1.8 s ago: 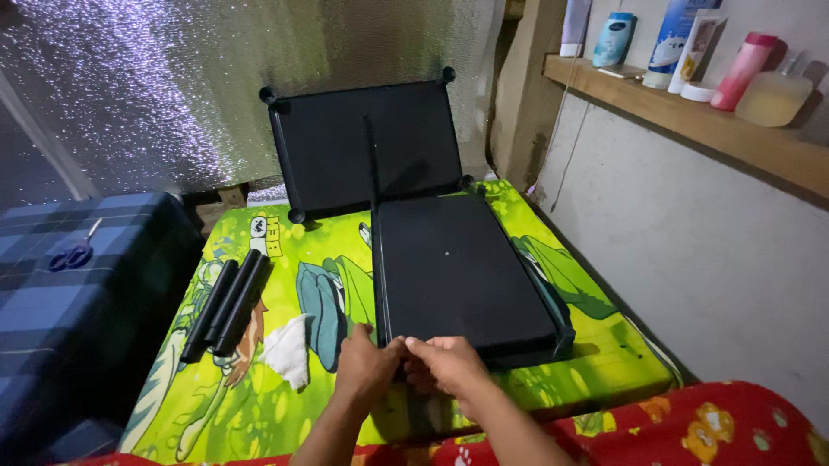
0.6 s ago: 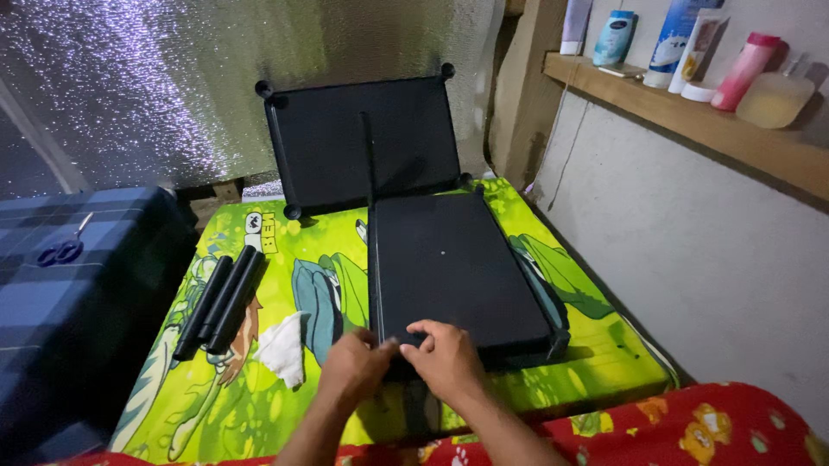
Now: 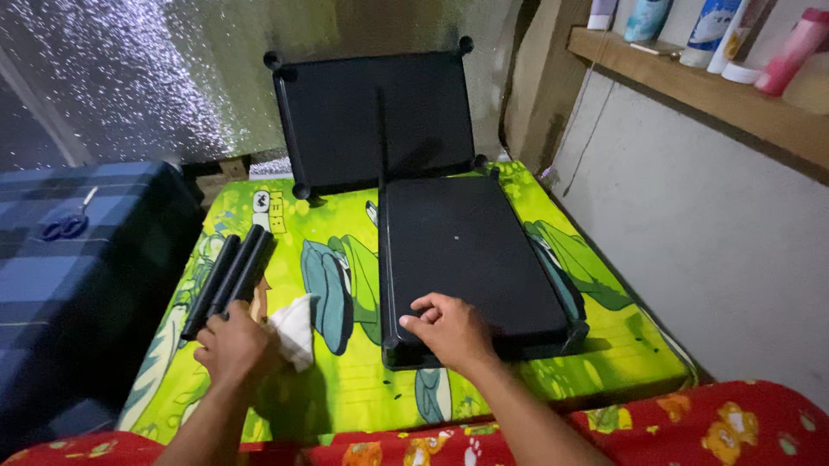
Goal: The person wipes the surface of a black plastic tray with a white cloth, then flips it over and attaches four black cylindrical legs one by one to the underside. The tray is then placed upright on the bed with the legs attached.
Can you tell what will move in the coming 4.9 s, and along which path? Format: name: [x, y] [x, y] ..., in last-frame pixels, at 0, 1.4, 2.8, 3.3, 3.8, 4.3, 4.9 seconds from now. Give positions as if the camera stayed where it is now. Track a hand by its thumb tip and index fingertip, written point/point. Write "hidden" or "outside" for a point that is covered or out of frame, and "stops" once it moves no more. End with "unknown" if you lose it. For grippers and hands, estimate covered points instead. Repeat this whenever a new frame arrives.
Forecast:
white cloth: [294, 331] [301, 325] [385, 349] [380, 362] [374, 368] [377, 370] [381, 371]
black cylindrical leg: [251, 272] [267, 279] [389, 279] [391, 282] [390, 286] [391, 291] [390, 272]
left hand: [269, 326]/[239, 309] [282, 322]/[262, 310] [405, 231]/[392, 222] [416, 225]/[397, 225] [409, 224]/[397, 232] [388, 216]/[410, 252] [376, 226]/[399, 247]
right hand: [404, 322]/[417, 308] [410, 309]/[422, 295] [386, 343]/[392, 329] [378, 351]/[388, 349] [384, 360]/[393, 357] [384, 339]/[389, 337] [389, 192]/[361, 218]

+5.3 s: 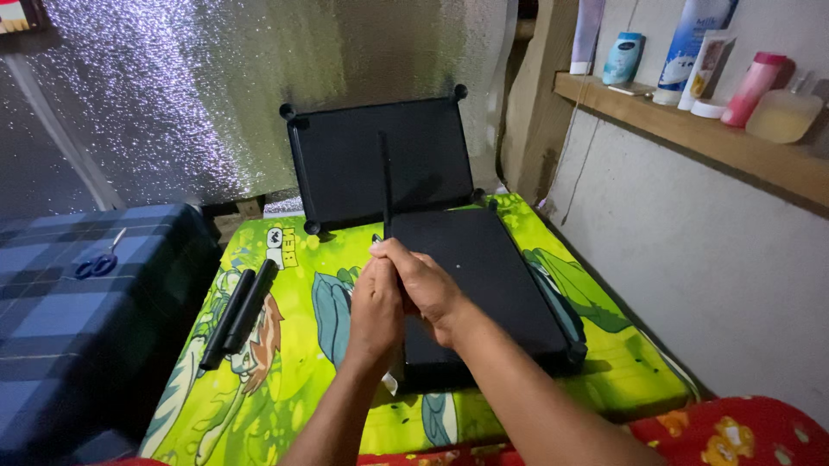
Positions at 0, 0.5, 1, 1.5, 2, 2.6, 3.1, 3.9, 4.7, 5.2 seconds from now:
black plastic tray: [469, 287] [469, 287] [469, 287] [469, 287] [469, 287] [469, 287] [471, 288] [477, 286] [455, 290] [457, 304]
white cloth: [390, 382] [393, 387] [397, 388] [398, 387] [395, 386] [392, 391] [386, 390] hidden [370, 402] [339, 393]
black cylindrical leg: [402, 306] hidden hidden hidden [398, 317] [391, 318] [389, 319] [387, 312] [318, 313] [297, 300]
left hand: [384, 255]/[406, 275] [385, 256]/[403, 272] [383, 259]/[407, 275] [389, 257]/[402, 274] [381, 266]/[404, 275] [380, 349]/[380, 342] [392, 413]/[387, 379] [420, 346]/[393, 358] [362, 357]/[358, 367] [338, 349]/[341, 354]
right hand: [380, 245]/[369, 275] [385, 246]/[369, 276] [390, 246]/[373, 275] [387, 249]/[370, 276] [384, 246]/[363, 272] [502, 280]/[523, 291] [516, 289]/[554, 295] [530, 291]/[567, 302] [508, 288]/[548, 312] [516, 299]/[509, 311]

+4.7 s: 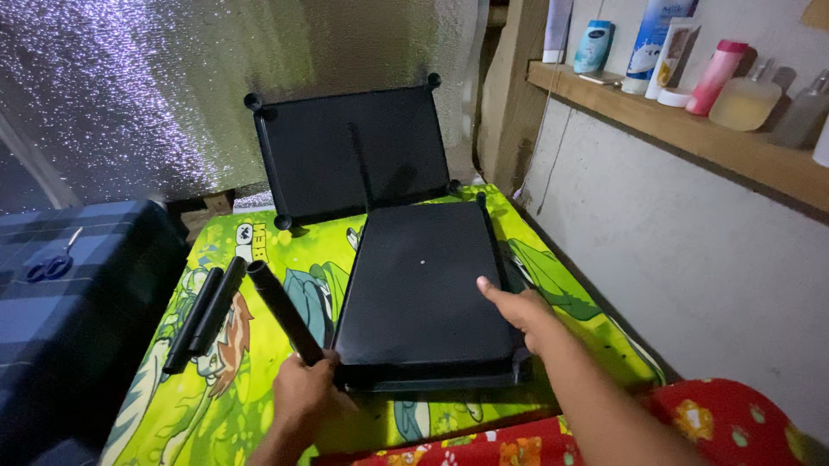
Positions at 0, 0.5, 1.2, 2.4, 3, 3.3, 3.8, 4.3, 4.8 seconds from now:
white cloth: [342, 401] [310, 394] [314, 388] [406, 385] [377, 390] [359, 372] [340, 384] [331, 391] [266, 342]
black cylindrical leg: [285, 313] [263, 300] [271, 243] [276, 227] [277, 219] [291, 207] [289, 197] stops
left hand: [332, 357]/[329, 366] [308, 349]/[311, 354] [286, 340]/[312, 360] [364, 336]/[387, 350] [332, 340]/[340, 349] [326, 326]/[347, 334] [325, 324]/[348, 351] [338, 330]/[347, 365] [268, 287]/[276, 296]
right hand: [480, 281]/[520, 304] [486, 291]/[481, 304] [458, 296]/[452, 292] [423, 296]/[408, 299] [477, 304]/[476, 321] [466, 301]/[465, 310] [459, 289]/[455, 322] [456, 298]/[449, 340] [440, 302]/[435, 333]

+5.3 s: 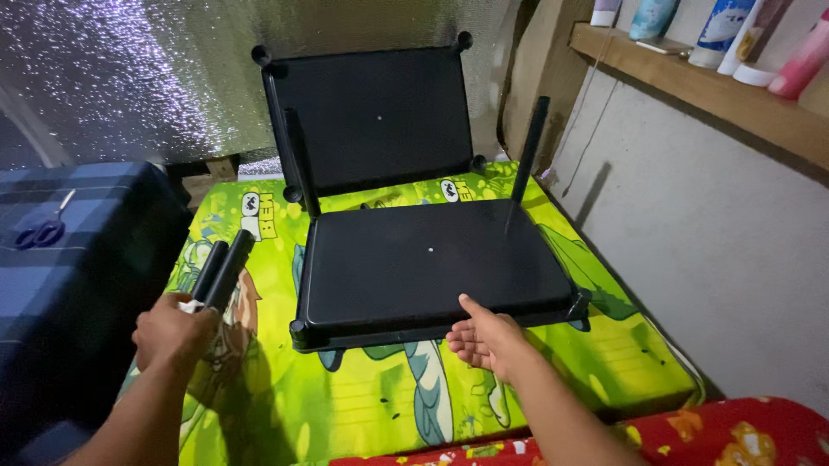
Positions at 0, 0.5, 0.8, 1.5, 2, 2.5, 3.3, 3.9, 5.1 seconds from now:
white cloth: [192, 308] [215, 317] [221, 306] [250, 324] [245, 336] [242, 315] [394, 289] [521, 246] [574, 216]
black cylindrical leg: [203, 282] [206, 279] [218, 277] [235, 294] [241, 304] [251, 283] [441, 316] [550, 242] [608, 246]
black cylindrical leg: [225, 276] [236, 276] [241, 272] [284, 290] [275, 296] stops
left hand: [211, 321]/[184, 301] [229, 325]/[212, 306] [238, 317]/[217, 307] [277, 319]/[251, 338] [275, 342]/[255, 353] [267, 316]/[259, 324] [425, 295]/[413, 309] [556, 244]/[541, 240] [612, 205]/[590, 217]
right hand: [463, 299]/[456, 329] [462, 298]/[455, 329] [462, 299]/[455, 329] [463, 298]/[455, 327] [463, 300]/[454, 330] [461, 301]/[451, 333] [437, 308]/[449, 256] [525, 285]/[528, 263] [587, 268]/[589, 264]

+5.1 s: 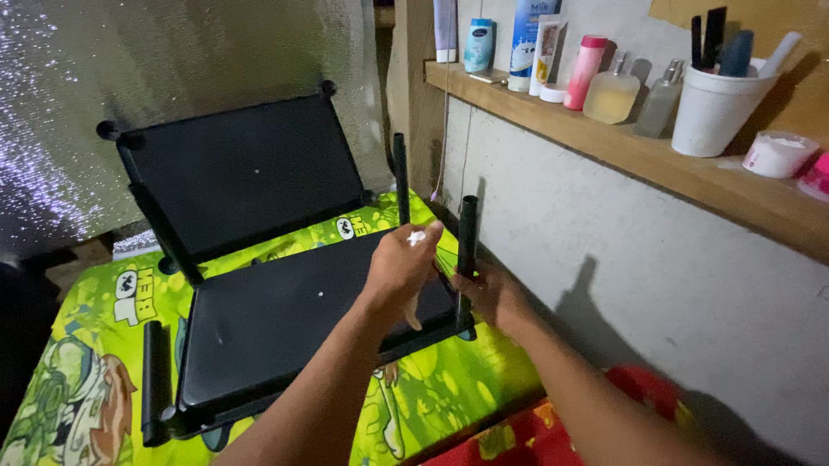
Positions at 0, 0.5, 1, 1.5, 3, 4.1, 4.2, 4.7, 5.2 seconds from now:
white cloth: [416, 239] [452, 188] [453, 169] [481, 189] [472, 193] [427, 155] [410, 166] [324, 267] [251, 318]
left hand: [438, 225]/[434, 237] [474, 174]/[472, 187] [421, 136]/[452, 140] [482, 185]/[474, 192] [473, 196]/[472, 205] [437, 151]/[450, 173] [415, 163]/[428, 183] [335, 265]/[345, 288] [259, 314]/[260, 320]
right hand: [452, 280]/[458, 275] [456, 279]/[458, 284] [488, 182]/[458, 209] [500, 180]/[457, 184] [493, 200]/[465, 199] [503, 216]/[460, 234] [502, 229]/[464, 240] [444, 298]/[462, 306] [454, 321]/[466, 314]

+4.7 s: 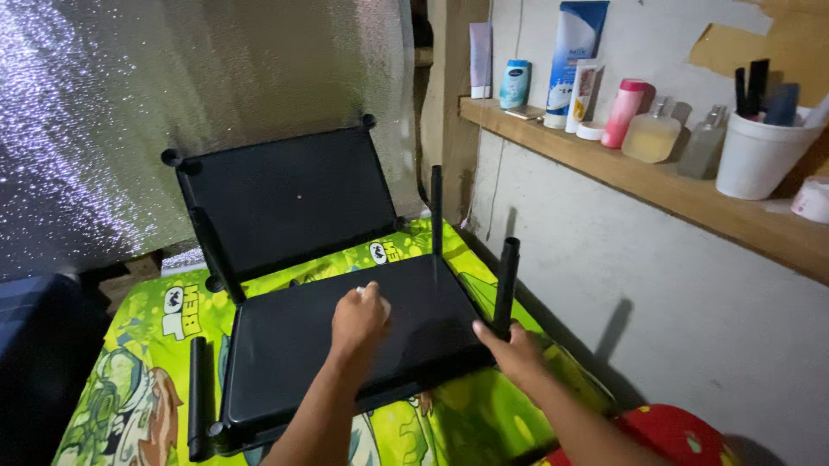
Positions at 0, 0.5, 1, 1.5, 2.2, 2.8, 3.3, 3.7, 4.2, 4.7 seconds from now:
black plastic tray: [356, 335] [355, 332] [356, 331] [354, 330] [363, 334] [373, 337] [371, 338] stops
white cloth: [364, 291] [290, 338] [222, 369] [206, 401] [220, 422] [239, 433] [219, 427] [180, 419] [180, 429] [186, 417]
black cylindrical leg: [505, 287] [505, 289] [505, 287] [503, 286] [511, 273] [523, 279] stops
black cylindrical leg: [199, 396] [199, 396] [199, 396] [199, 396] [199, 396] [199, 396] [199, 396] [182, 380] [189, 388] [198, 381]
left hand: [374, 290]/[383, 313] [298, 335]/[298, 340] [236, 365]/[230, 373] [229, 405]/[201, 410] [241, 422]/[221, 423] [263, 437]/[238, 438] [233, 419]/[221, 439] [203, 415]/[133, 372] [209, 430]/[171, 426] [205, 412]/[174, 420]
right hand: [478, 327]/[495, 335] [486, 351]/[499, 344] [485, 347]/[499, 341] [485, 345]/[497, 343] [497, 336]/[509, 337] [494, 334]/[511, 348] [405, 365]/[422, 363] [313, 386]/[329, 371] [261, 445]/[265, 419] [257, 461]/[253, 435]

